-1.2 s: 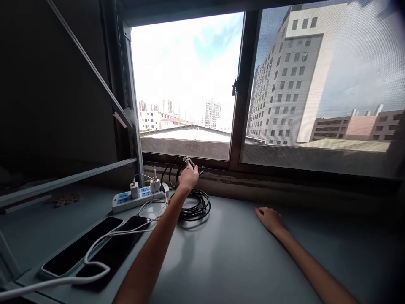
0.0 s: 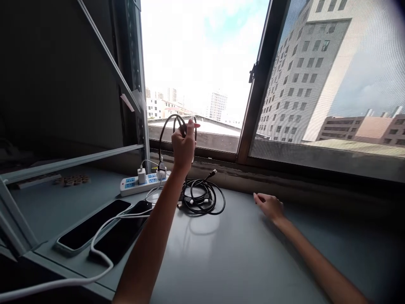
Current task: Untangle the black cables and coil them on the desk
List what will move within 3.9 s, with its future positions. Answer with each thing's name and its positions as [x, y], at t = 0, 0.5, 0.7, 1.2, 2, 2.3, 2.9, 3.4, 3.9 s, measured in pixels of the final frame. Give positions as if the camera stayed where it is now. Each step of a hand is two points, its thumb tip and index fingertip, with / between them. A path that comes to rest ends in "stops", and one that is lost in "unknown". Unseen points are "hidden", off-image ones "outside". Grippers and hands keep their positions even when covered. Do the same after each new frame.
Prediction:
black cable: [179, 145] [154, 143] [162, 148] [162, 148] [161, 139] [163, 150] [173, 141] [213, 148] [266, 165]
left hand: [192, 120]/[200, 129] [189, 116]/[197, 125] [190, 119]/[198, 127] [192, 123]/[199, 131] [192, 121]/[199, 130] [193, 130]/[195, 140] [188, 107]/[206, 107] [224, 121]/[237, 131] [285, 162]/[283, 178]
right hand: [253, 194]/[255, 205] [205, 223]/[199, 211] [207, 220]/[201, 212] [203, 214]/[198, 213] [200, 198]/[195, 198] [193, 201]/[190, 196] [186, 183]/[181, 195] [217, 165]/[226, 179] [313, 126]/[295, 137]

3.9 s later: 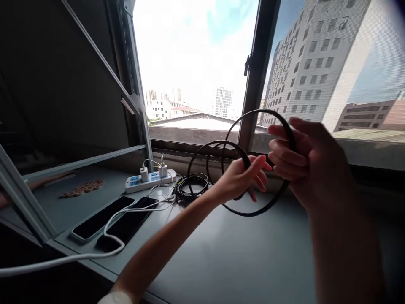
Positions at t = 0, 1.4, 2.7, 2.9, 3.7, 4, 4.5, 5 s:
black cable: [247, 160] [292, 137] [263, 137] [275, 139] [295, 157] [292, 157] [262, 167] [248, 179]
left hand: [266, 157]/[268, 172] [196, 121]/[206, 135] [164, 119]/[177, 142] [161, 124]/[169, 141] [247, 150]/[241, 165] [240, 122]/[239, 139] [238, 135]/[227, 136] [250, 138]/[235, 135]

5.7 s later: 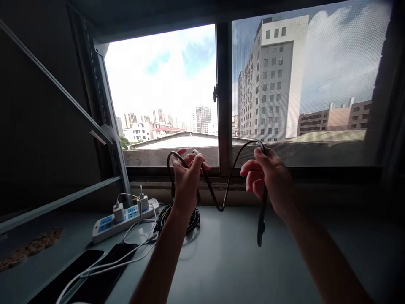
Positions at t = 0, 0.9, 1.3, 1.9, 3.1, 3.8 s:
black cable: [221, 182] [233, 204] [244, 198] [231, 194] [249, 171] [247, 157]
left hand: [202, 155]/[189, 151] [218, 156]/[224, 180] [236, 173]/[223, 149] [205, 154]/[198, 179] [238, 179]/[237, 190] [223, 160]/[226, 173]
right hand: [252, 147]/[253, 157] [229, 180]/[221, 169] [246, 169]/[239, 162] [235, 172]/[229, 167] [256, 156]/[284, 187] [264, 154]/[281, 175]

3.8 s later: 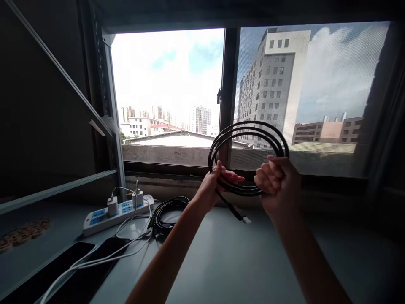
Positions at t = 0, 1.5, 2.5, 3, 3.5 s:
black cable: [248, 159] [238, 187] [219, 191] [229, 199] [225, 217]
left hand: [225, 160]/[226, 174] [228, 165]/[223, 175] [213, 155]/[208, 166] [216, 168]/[218, 172] [216, 208]/[216, 199]
right hand: [265, 157]/[280, 178] [246, 162]/[238, 153] [221, 177]/[227, 163] [232, 172]/[228, 164] [229, 201]/[230, 200]

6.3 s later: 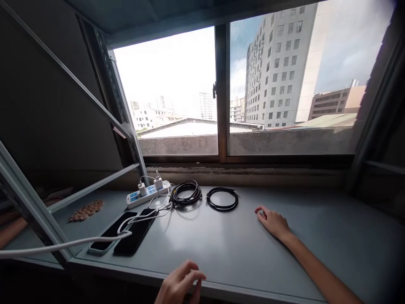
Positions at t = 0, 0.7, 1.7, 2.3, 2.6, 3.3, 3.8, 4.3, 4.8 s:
black cable: [186, 193] [186, 193] [180, 175] [160, 155] [146, 154] [194, 157] [191, 166] [183, 169] [184, 160]
right hand: [260, 213]/[258, 213] [262, 214]/[261, 217] [262, 214]/[264, 218] [200, 191]/[201, 192] [186, 166]/[183, 166] [212, 151]/[212, 148] [203, 156]/[203, 162] [202, 170]/[200, 172] [228, 148]/[221, 148]

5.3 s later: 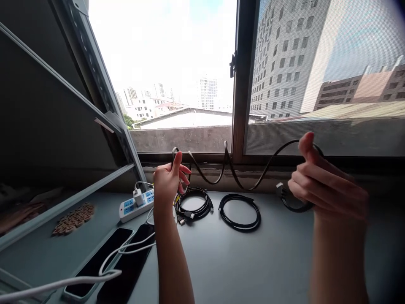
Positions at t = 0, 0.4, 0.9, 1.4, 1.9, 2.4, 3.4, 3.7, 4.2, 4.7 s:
black cable: [231, 171] [234, 168] [225, 164] [224, 165] [227, 165] [251, 173] [260, 160] [250, 166] [222, 161] [220, 164]
left hand: [184, 155]/[190, 174] [167, 148]/[184, 176] [174, 151]/[193, 191] [169, 149]/[189, 187] [166, 154]/[193, 185] [205, 149]/[214, 180] [216, 149]/[214, 177] [237, 157]/[232, 176] [197, 145]/[200, 157] [185, 142]/[190, 159]
right hand: [312, 165]/[287, 139] [299, 145]/[288, 132] [254, 156]/[243, 145] [249, 156]/[244, 144] [245, 158]/[251, 143] [270, 157]/[259, 145] [260, 151]/[262, 145] [235, 171]/[235, 144] [266, 148]/[251, 149] [263, 147]/[253, 144]

